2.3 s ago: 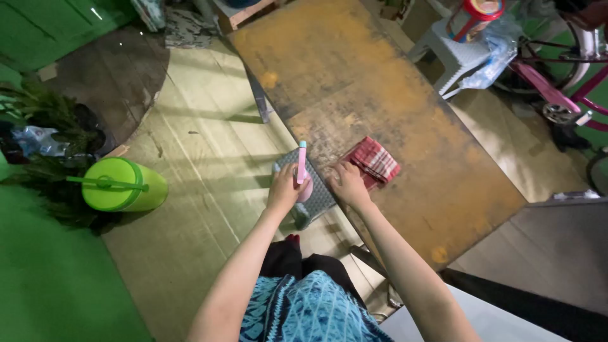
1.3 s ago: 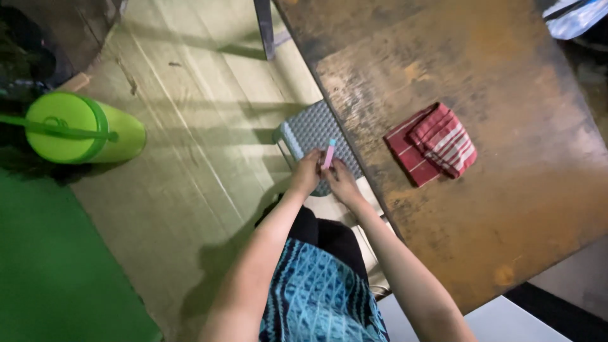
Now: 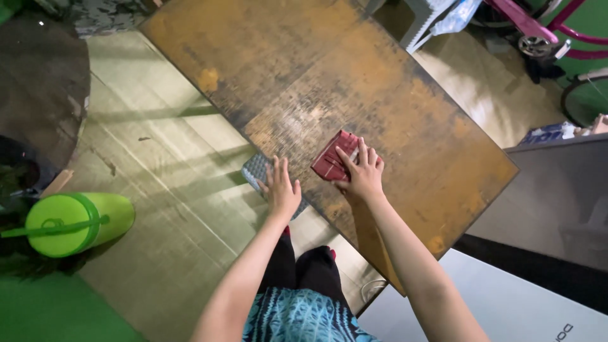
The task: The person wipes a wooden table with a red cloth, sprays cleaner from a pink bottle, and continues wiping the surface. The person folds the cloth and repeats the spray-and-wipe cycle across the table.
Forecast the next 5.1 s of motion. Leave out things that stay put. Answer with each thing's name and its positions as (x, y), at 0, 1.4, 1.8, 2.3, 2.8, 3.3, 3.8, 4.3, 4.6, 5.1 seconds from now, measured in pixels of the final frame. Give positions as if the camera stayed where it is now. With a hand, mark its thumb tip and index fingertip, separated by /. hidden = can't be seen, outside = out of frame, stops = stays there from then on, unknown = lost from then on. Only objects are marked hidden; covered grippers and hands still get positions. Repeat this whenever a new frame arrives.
red checked cloth: (336, 158) (405, 237) (464, 175) (507, 145) (403, 174) (351, 238) (347, 233) (378, 163) (398, 137) (428, 96)
left hand: (297, 183)/(286, 158) (385, 211)/(375, 191) (387, 208)/(378, 188) (390, 206)/(381, 187) (359, 209)/(356, 191) (318, 209)/(317, 200) (324, 207)/(319, 199) (342, 192)/(332, 175) (348, 187)/(342, 172) (349, 187)/(343, 170)
right hand: (335, 184)/(338, 149) (427, 254)/(424, 242) (480, 191)/(485, 177) (508, 156)/(526, 137) (417, 194)/(415, 175) (367, 258)/(356, 246) (364, 252)/(354, 243) (394, 178)/(387, 164) (415, 149)/(408, 136) (439, 108)/(436, 91)

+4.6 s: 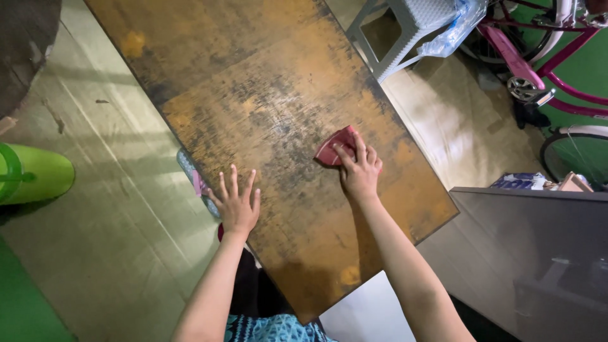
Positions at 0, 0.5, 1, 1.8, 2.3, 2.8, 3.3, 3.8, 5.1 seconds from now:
red checked cloth: (338, 147) (383, 108) (374, 104) (271, 171) (212, 201) (241, 168) (301, 115) (358, 79) (295, 96)
left hand: (258, 189)/(255, 171) (260, 188)/(258, 169) (260, 191)/(257, 171) (212, 176)/(204, 150) (199, 166)/(192, 141) (207, 147)/(198, 124) (228, 130)/(215, 108) (226, 125)/(215, 109) (215, 129)/(220, 109)
right hand: (340, 162)/(334, 147) (383, 125)/(381, 105) (366, 120)/(368, 97) (268, 194)/(264, 168) (222, 220)/(205, 198) (243, 184)/(228, 169) (305, 136)/(295, 114) (356, 98)/(354, 74) (288, 117)/(285, 92)

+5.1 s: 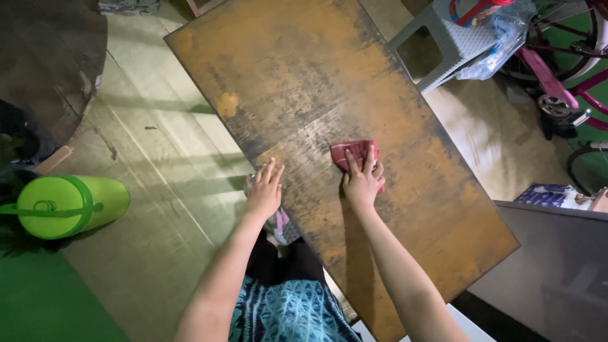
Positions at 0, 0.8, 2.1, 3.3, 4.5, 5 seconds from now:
red checked cloth: (355, 157) (277, 195) (336, 136) (408, 88) (268, 161) (256, 156)
left hand: (279, 186)/(284, 167) (235, 188)/(238, 175) (257, 152)/(235, 142) (264, 153)/(242, 142) (233, 177)/(238, 181) (227, 171)/(230, 173)
right hand: (347, 175)/(346, 153) (274, 217)/(266, 195) (338, 157)/(331, 136) (402, 104)/(403, 87) (271, 182)/(258, 164) (264, 171)/(252, 161)

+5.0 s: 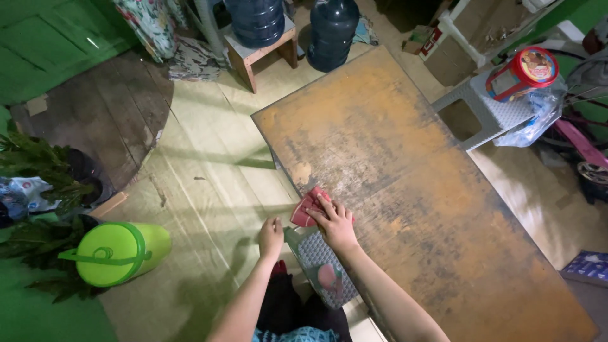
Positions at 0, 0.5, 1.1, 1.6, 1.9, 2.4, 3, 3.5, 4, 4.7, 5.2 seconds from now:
red checked cloth: (312, 207) (349, 175) (402, 144) (437, 121) (450, 111) (418, 123) (366, 149) (324, 164) (305, 175) (300, 168) (328, 141)
left hand: (279, 219)/(280, 220) (315, 192)/(304, 177) (326, 189)/(315, 174) (327, 185)/(315, 172) (329, 183)/(316, 170) (330, 185)/(318, 172) (318, 199)/(310, 180) (278, 206)/(274, 186) (267, 210)/(262, 188) (273, 186)/(270, 166) (284, 157)/(278, 135)
right hand: (318, 221)/(308, 211) (353, 192)/(345, 177) (403, 160)/(397, 145) (437, 137)/(436, 121) (448, 126)/(449, 108) (412, 140)/(410, 123) (362, 168)/(357, 149) (323, 183)/(317, 164) (305, 196)/(297, 177) (304, 183)/(295, 174) (327, 159)/(324, 145)

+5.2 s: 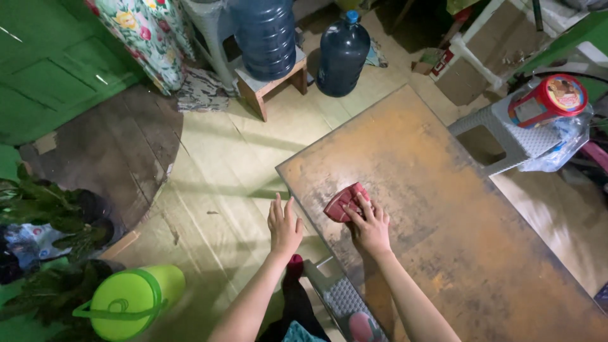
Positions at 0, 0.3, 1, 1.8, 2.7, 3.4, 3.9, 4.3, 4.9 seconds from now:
red checked cloth: (347, 202) (361, 180) (417, 136) (431, 117) (356, 156) (314, 184) (278, 185) (302, 168) (344, 128)
left hand: (300, 221)/(293, 198) (310, 201)/(305, 181) (316, 180)/(312, 163) (322, 178)/(315, 160) (310, 177)/(305, 157) (275, 180)/(277, 165) (276, 168)/(280, 161) (287, 162)/(287, 159) (303, 146)/(303, 141)
right hand: (347, 222)/(344, 208) (360, 198)/(358, 183) (415, 153)/(414, 136) (425, 129)/(425, 116) (349, 173)/(346, 159) (310, 202)/(305, 187) (283, 201)/(276, 186) (306, 186)/(306, 163) (347, 146)/(348, 127)

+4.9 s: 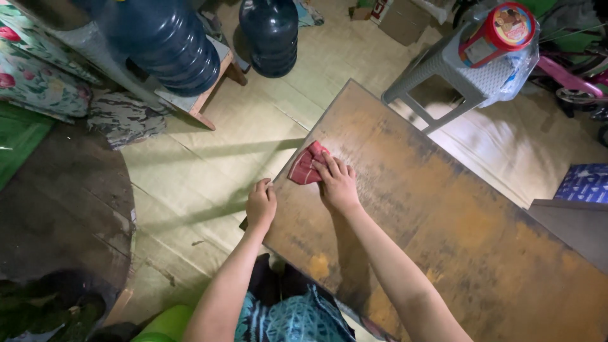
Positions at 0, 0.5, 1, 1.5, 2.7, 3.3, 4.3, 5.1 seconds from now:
red checked cloth: (310, 163) (338, 116) (371, 78) (355, 87) (291, 186) (269, 236) (299, 312) outside
left hand: (271, 188)/(269, 181) (272, 175)/(270, 177) (275, 172)/(275, 173) (276, 173)/(275, 173) (241, 217)/(251, 218) (230, 245)/(240, 245) (273, 303)/(262, 282) outside/(337, 341)
right hand: (318, 182)/(314, 162) (345, 134)/(342, 116) (379, 94)/(373, 78) (358, 105)/(349, 90) (289, 206)/(281, 188) (277, 255)/(263, 240) (304, 315)/(302, 299) outside

